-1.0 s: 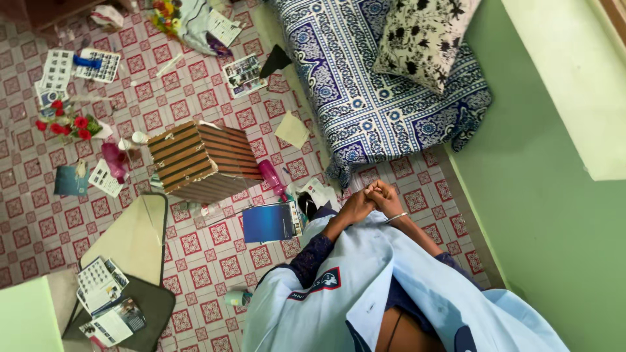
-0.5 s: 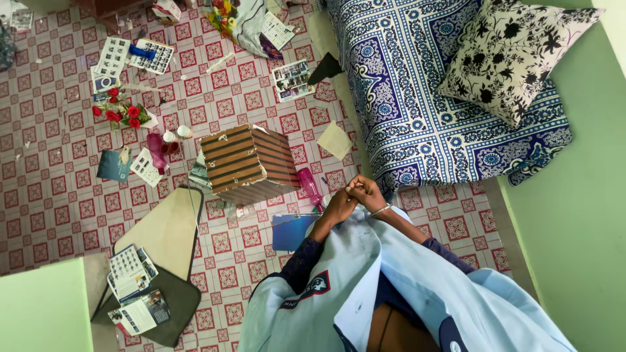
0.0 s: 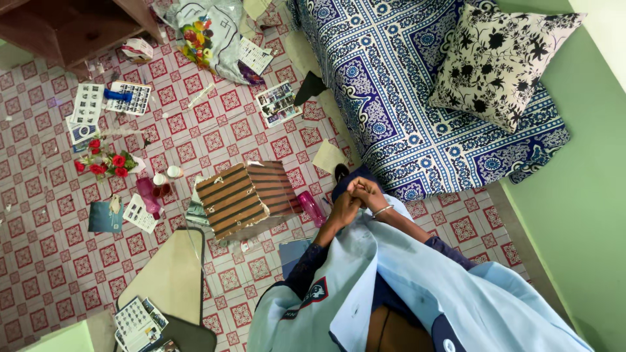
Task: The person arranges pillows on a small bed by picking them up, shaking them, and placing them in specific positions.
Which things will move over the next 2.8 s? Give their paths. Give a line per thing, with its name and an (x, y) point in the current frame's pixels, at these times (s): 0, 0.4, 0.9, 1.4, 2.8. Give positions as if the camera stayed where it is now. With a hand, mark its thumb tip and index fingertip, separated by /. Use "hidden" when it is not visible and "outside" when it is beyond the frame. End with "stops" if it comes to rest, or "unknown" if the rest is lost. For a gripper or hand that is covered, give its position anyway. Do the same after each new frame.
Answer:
left hand: (360, 196)/(365, 194) (337, 129)/(339, 131) (336, 75)/(337, 81) (300, 1)/(306, 4) outside
right hand: (352, 190)/(350, 190) (331, 120)/(328, 119) (331, 65)/(328, 65) outside outside

